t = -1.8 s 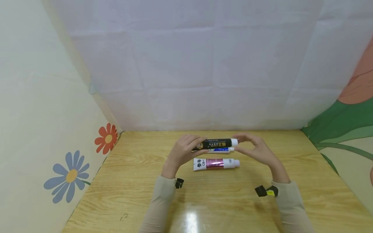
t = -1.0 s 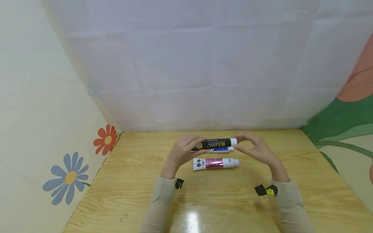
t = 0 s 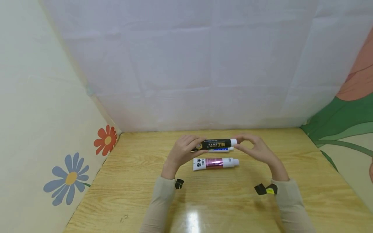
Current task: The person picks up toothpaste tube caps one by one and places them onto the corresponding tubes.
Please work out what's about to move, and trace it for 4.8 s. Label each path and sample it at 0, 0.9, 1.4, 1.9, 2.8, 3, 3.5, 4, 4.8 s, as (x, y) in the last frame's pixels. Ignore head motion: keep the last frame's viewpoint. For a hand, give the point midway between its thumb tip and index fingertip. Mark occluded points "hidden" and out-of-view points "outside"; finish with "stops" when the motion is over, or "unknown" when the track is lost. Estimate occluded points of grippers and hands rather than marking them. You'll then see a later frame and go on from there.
black toothpaste tube with white cap: (214, 144) (215, 144) (216, 144) (217, 144) (216, 144) (216, 143) (216, 147) (217, 152) (218, 161)
left hand: (200, 146) (202, 146) (202, 147) (202, 147) (202, 146) (202, 146) (202, 150) (201, 155) (201, 164)
right hand: (228, 144) (229, 145) (231, 146) (233, 146) (226, 143) (225, 143) (226, 148) (227, 153) (228, 163)

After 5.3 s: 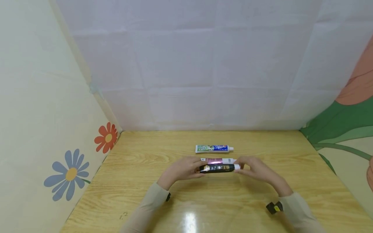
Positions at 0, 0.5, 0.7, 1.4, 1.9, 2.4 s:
black toothpaste tube with white cap: (217, 168) (218, 173) (218, 174) (218, 178) stops
left hand: (199, 170) (199, 175) (199, 175) (198, 179) stops
right hand: (228, 169) (228, 174) (229, 176) (230, 180) stops

